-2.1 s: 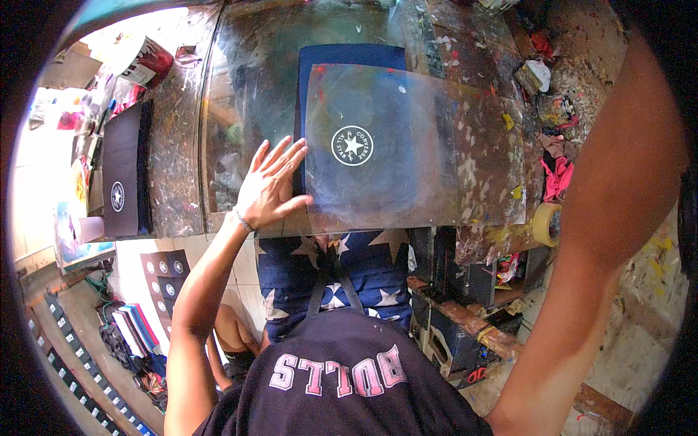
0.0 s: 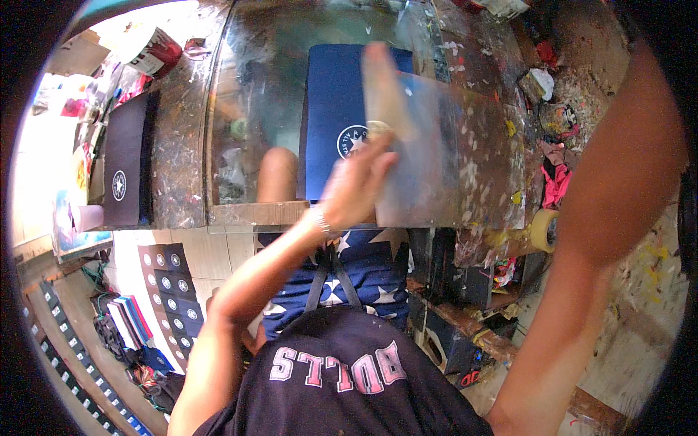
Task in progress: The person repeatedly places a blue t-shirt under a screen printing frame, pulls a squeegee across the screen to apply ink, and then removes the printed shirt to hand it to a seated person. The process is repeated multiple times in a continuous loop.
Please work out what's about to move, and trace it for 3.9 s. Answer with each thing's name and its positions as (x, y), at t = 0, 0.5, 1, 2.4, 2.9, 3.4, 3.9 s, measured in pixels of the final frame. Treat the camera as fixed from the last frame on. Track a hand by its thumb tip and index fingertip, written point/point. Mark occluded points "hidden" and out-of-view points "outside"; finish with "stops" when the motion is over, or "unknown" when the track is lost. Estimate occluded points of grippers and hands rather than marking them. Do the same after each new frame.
small wooden squeegee: hidden (379, 204) (363, 151) (356, 143) (381, 157) (361, 85) (366, 185)
clear plastic sheet with logo: (412, 142) (449, 143) stops
left hand: (388, 153)/(389, 135) (261, 227)/(247, 179) (294, 230)/(285, 209) (296, 235)/(282, 214) (293, 234)/(281, 213) (295, 233)/(280, 212) (293, 228)/(280, 210)

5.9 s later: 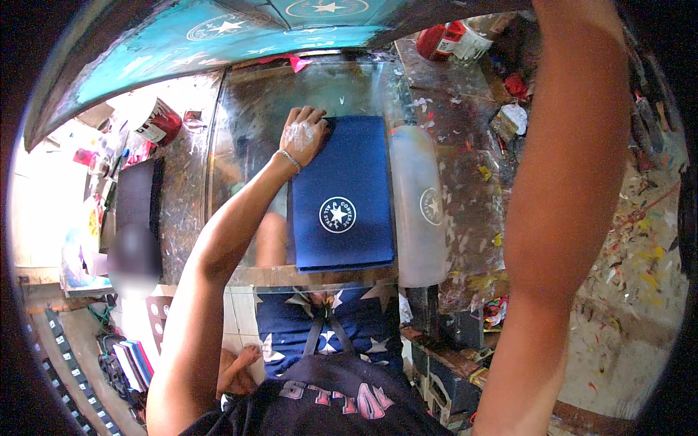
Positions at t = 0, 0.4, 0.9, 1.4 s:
wooden screen printing frame: (234, 24) (224, 33) outside outside
blue fabric piece with logo: (342, 191) (340, 190) (208, 285) (234, 309)
left hand: (323, 132)/(322, 121) (302, 142)/(305, 129) (177, 334)/(180, 328) (218, 321)/(221, 321)

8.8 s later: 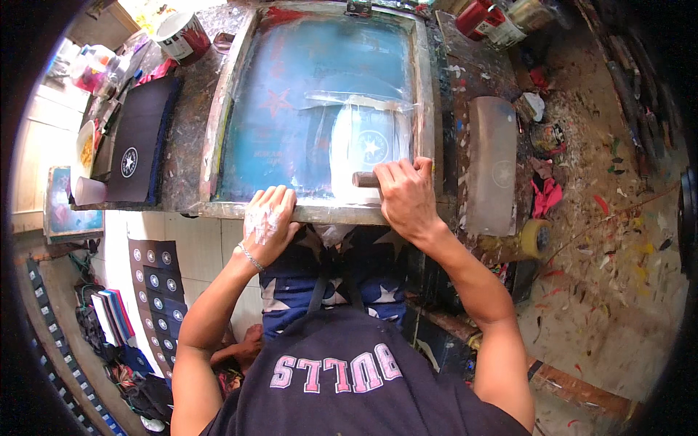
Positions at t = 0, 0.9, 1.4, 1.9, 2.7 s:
wooden screen printing frame: (322, 109) (322, 109) (309, 54) (308, 35) (451, 9)
small wooden squeegee: (380, 179) (372, 185) (455, 67) (470, 29) hidden
blue fabric piece with logo: (383, 128) (383, 128) (383, 128) (383, 128) (318, 189)
left hand: (293, 226)/(288, 205) (294, 223)/(289, 205) (259, 125)/(227, 92) (334, 90)/(391, 90) (265, 226)/(271, 215)
right hand: (386, 177)/(380, 171) (373, 189)/(372, 181) (392, 75)/(459, 70) (416, 21)/(474, 16) outside

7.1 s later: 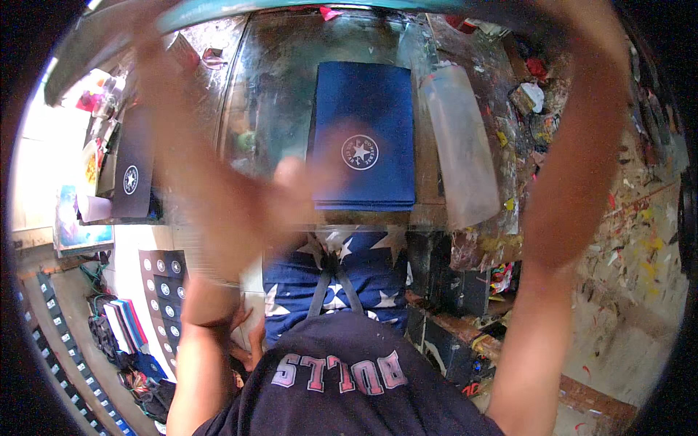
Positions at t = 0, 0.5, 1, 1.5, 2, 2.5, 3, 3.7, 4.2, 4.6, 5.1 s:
wooden screen printing frame: (273, 5) (314, 116) stops
small wooden squeegee: hidden (368, 205) (365, 196) (364, 199) (364, 196) (365, 186) (378, 116) (355, 105) (355, 104) (361, 114) (374, 175)
left hand: (329, 135)/(273, 41) (286, 235)/(280, 215) (288, 247)/(281, 225) (287, 251)/(283, 227) (289, 250)/(284, 226) (293, 246)/(283, 224) (298, 236)/(286, 218) stops
right hand: outside (366, 226)/(368, 199) (366, 217)/(364, 185) (366, 221)/(365, 191) (369, 215)/(366, 186) (377, 192)/(370, 180) (397, 120)/(384, 108) (366, 106)/(366, 96) (365, 106)/(357, 101) (372, 117)/(363, 114) (389, 181)/(383, 166)

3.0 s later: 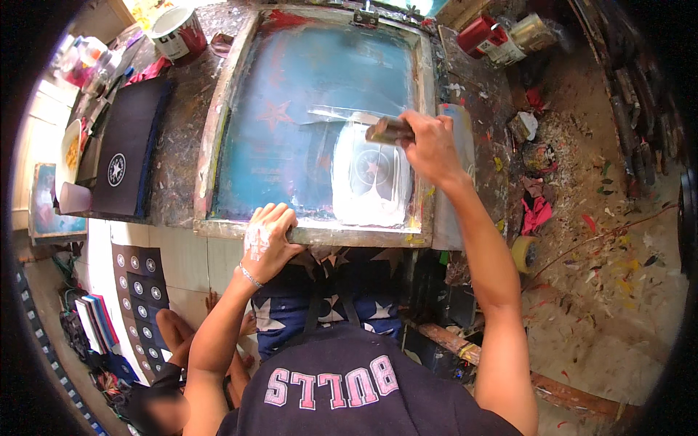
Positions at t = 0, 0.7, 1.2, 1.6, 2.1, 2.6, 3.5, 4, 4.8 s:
wooden screen printing frame: (320, 122) (320, 122) (320, 122) (320, 122) (320, 122) (320, 122) (320, 122) (320, 122) (325, 45)
small wooden squeegee: (393, 132) (369, 117) (369, 116) (375, 128) (384, 191) (386, 187) (378, 148) (378, 206) (505, 72)
left hand: (299, 246)/(290, 227) (302, 246)/(293, 227) (301, 247)/(292, 228) (299, 248)/(291, 227) (299, 246)/(290, 226) (299, 244)/(289, 224) (296, 247)/(289, 227) (298, 240)/(287, 221) (387, 178)/(392, 167)
right hand: (411, 139)/(400, 125) (380, 120)/(380, 110) (379, 120)/(371, 114) (386, 133)/(378, 128) (398, 198)/(393, 182) (400, 199)/(390, 185) (391, 147)/(382, 142) (376, 213)/(380, 202) (454, 66)/(513, 75)

